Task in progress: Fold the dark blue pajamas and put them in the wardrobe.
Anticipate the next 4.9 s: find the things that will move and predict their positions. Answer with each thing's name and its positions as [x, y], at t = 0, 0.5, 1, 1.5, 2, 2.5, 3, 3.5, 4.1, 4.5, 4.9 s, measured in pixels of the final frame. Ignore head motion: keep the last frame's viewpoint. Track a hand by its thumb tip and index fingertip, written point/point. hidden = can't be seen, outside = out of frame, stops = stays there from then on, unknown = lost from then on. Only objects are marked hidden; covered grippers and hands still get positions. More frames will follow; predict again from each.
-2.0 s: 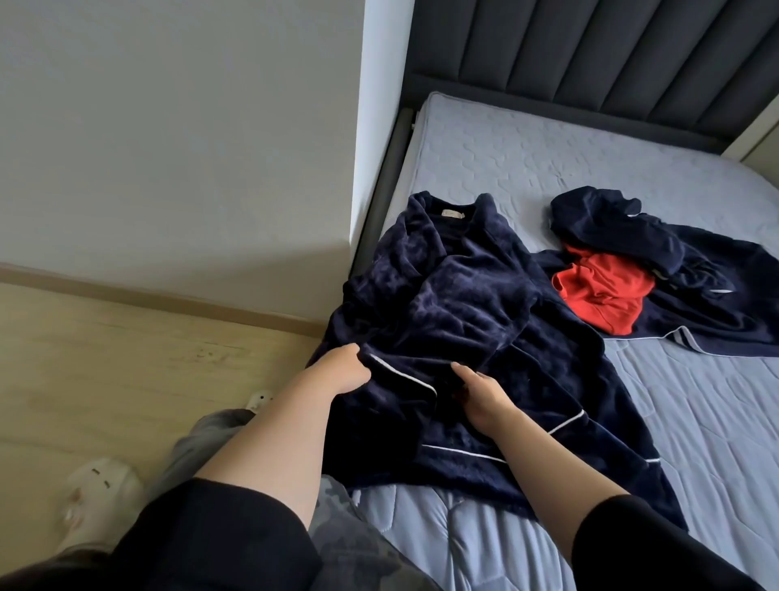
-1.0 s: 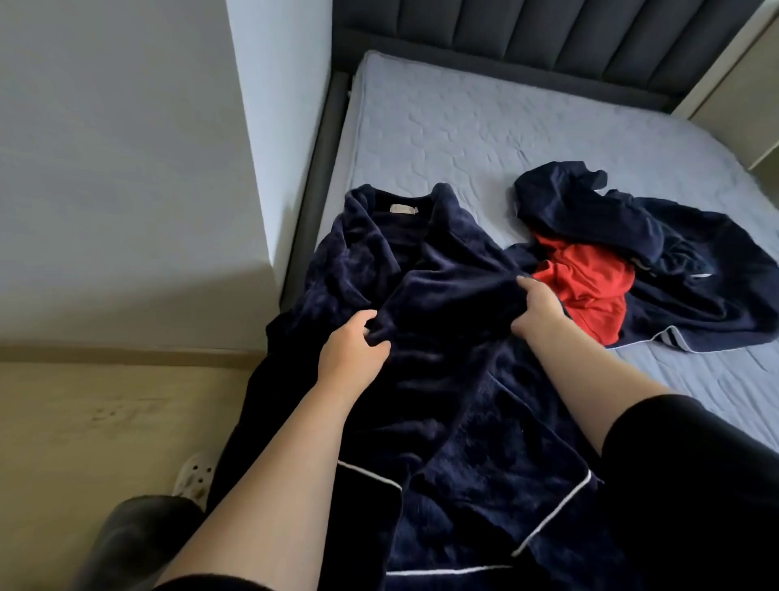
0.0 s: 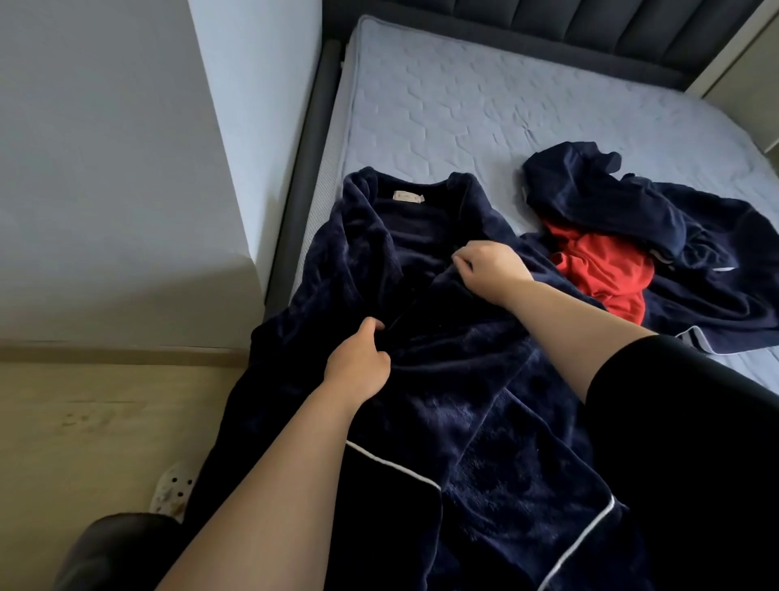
dark blue fleece pajama top: [432, 384] [434, 385] [436, 401] [452, 438] [464, 459] [464, 458] [454, 462] [461, 455] [461, 476] [454, 449] [428, 404]
left hand: [377, 351]/[384, 324] [377, 354]/[382, 321] [380, 367]/[378, 316] [371, 407]/[343, 401] [317, 464]/[326, 477] [313, 505]/[312, 470] [322, 466]/[329, 397] [289, 491]/[273, 457] [298, 481]/[290, 410] [364, 448]/[354, 421] [390, 343]/[389, 295]
right hand: [457, 253]/[457, 259] [456, 278]/[458, 248] [458, 341]/[454, 306] [429, 421]/[443, 379] [432, 540]/[405, 537] [422, 484]/[404, 473] [422, 485]/[474, 432] [399, 518]/[417, 451] [389, 532]/[392, 529] [421, 470]/[425, 429] [443, 328]/[457, 291]

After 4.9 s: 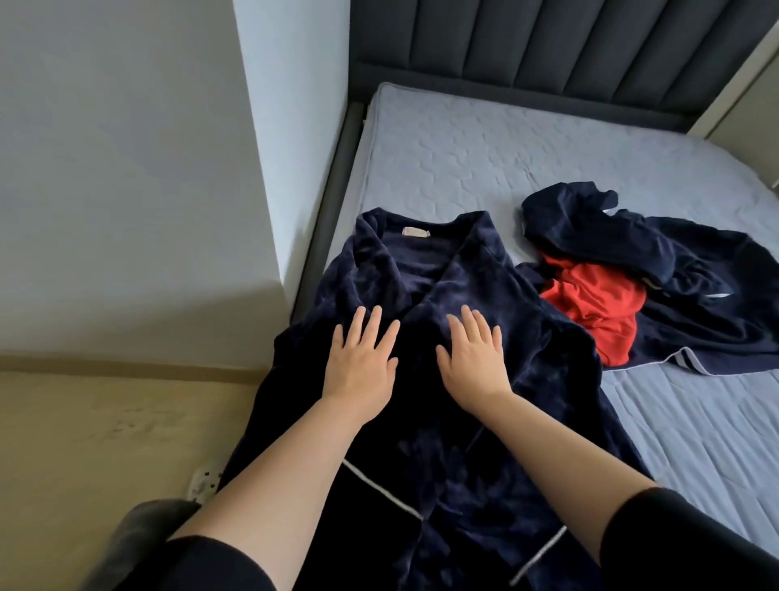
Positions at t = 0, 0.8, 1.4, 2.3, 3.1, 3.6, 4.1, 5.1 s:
dark blue fleece pajama top: [426, 408] [419, 348] [454, 396] [444, 446] [439, 420] [435, 421] [427, 420] [449, 386]
left hand: [393, 353]/[393, 313] [370, 245]/[333, 215] [339, 293]/[354, 280] [334, 365]/[329, 353] [318, 294]/[318, 301] [404, 339]/[397, 304] [377, 327]/[358, 296] [342, 264]/[349, 249]
right hand: [439, 342]/[452, 310] [478, 265]/[472, 273] [541, 313]/[551, 298] [542, 359]/[537, 359] [552, 297]/[550, 324] [482, 333]/[493, 305] [491, 342]/[502, 311] [525, 261]/[516, 261]

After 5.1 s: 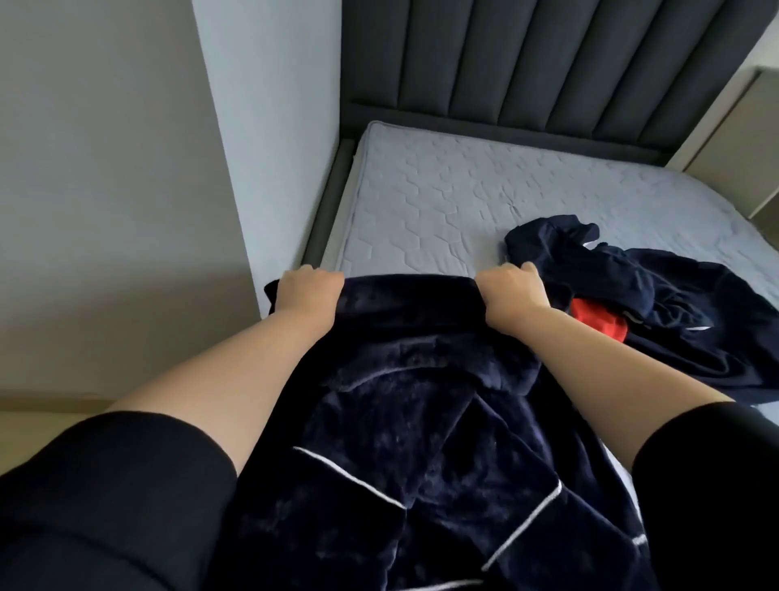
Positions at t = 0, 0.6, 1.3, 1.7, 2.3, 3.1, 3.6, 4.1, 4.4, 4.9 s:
dark blue fleece pajama top: [426, 426] [436, 436] [430, 407] [425, 448] [416, 458] [410, 449] [417, 451] [430, 446] [431, 448] [424, 449]
left hand: [321, 304]/[328, 289] [304, 268]/[313, 246] [309, 329]/[337, 289] [291, 475]/[324, 429] [366, 427]/[353, 455] [405, 451]/[395, 401] [351, 417]/[356, 392] [246, 361]/[243, 383] [216, 385]/[208, 380] [359, 414]/[357, 372]
right hand: [500, 300]/[490, 301] [549, 274]/[529, 267] [543, 327]/[526, 312] [529, 452]/[518, 448] [537, 542]/[514, 505] [526, 398]/[536, 385] [407, 396]/[416, 365] [405, 408]/[420, 373] stops

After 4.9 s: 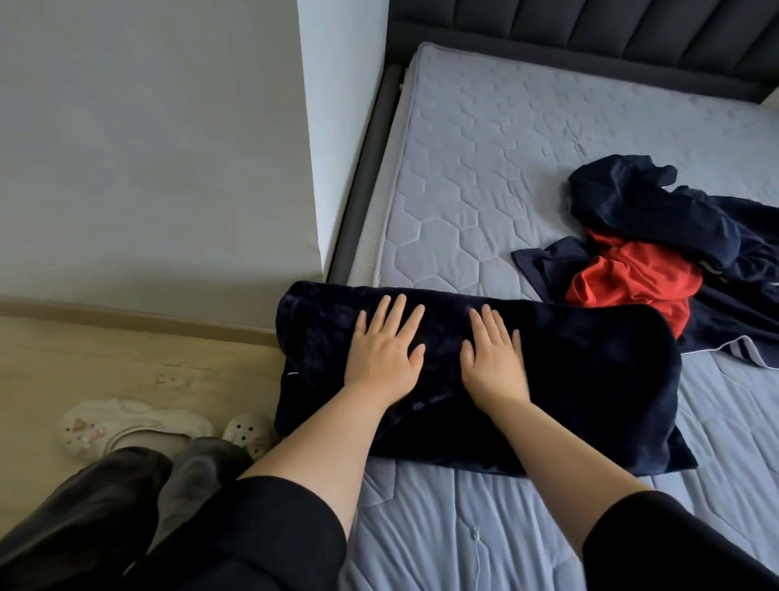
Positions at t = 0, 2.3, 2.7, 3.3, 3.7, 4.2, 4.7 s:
dark blue fleece pajama top: [481, 380] [366, 378] [435, 360] [472, 361] [474, 370] stops
left hand: [418, 342]/[416, 302] [253, 280]/[269, 289] [372, 310]/[394, 287] [448, 328]/[454, 283] [513, 352]/[484, 301] [514, 368]/[502, 312] [508, 367]/[497, 313]

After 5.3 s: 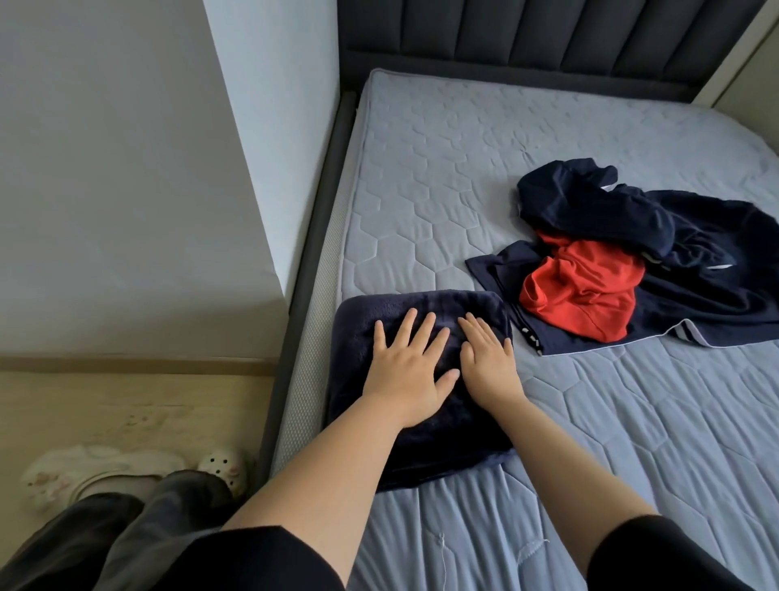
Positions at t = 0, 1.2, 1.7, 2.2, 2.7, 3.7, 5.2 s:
dark blue fleece pajama top: [424, 384] [423, 384] [430, 376] [334, 457] hidden outside hidden
left hand: [455, 366]/[445, 321] [458, 381]/[457, 330] [430, 370]/[431, 315] [207, 329]/[203, 163] unknown
right hand: [467, 341]/[460, 313] [462, 339]/[480, 370] [463, 312]/[482, 335] [251, 306]/[334, 263] unknown

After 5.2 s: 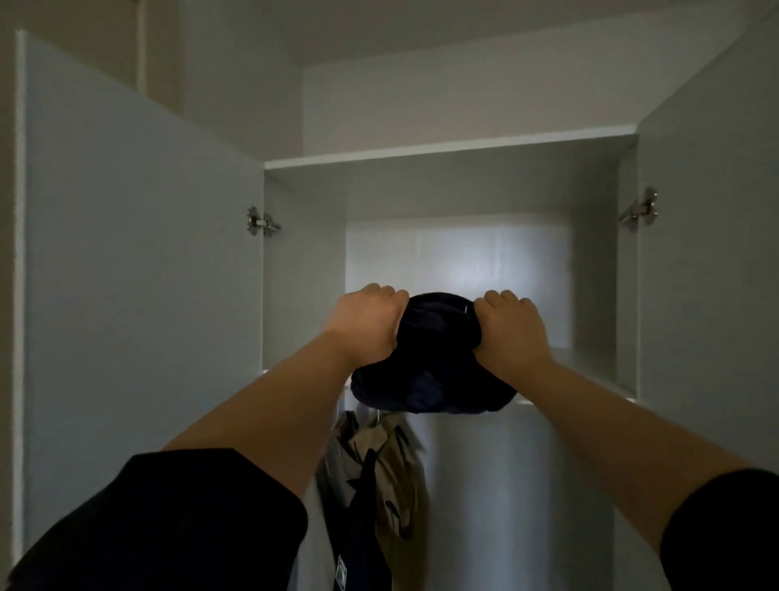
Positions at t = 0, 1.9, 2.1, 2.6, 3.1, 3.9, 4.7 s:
dark blue fleece pajama top: [432, 359] [331, 348] [329, 341] [333, 341] [333, 341] hidden hidden
left hand: [388, 326]/[391, 314] [333, 328]/[334, 318] [338, 327]/[335, 313] [423, 336]/[423, 302] [580, 441]/[578, 367] unknown
right hand: [482, 333]/[484, 324] [346, 326]/[357, 321] [353, 325]/[358, 328] [454, 343]/[461, 314] [656, 441]/[666, 377] unknown

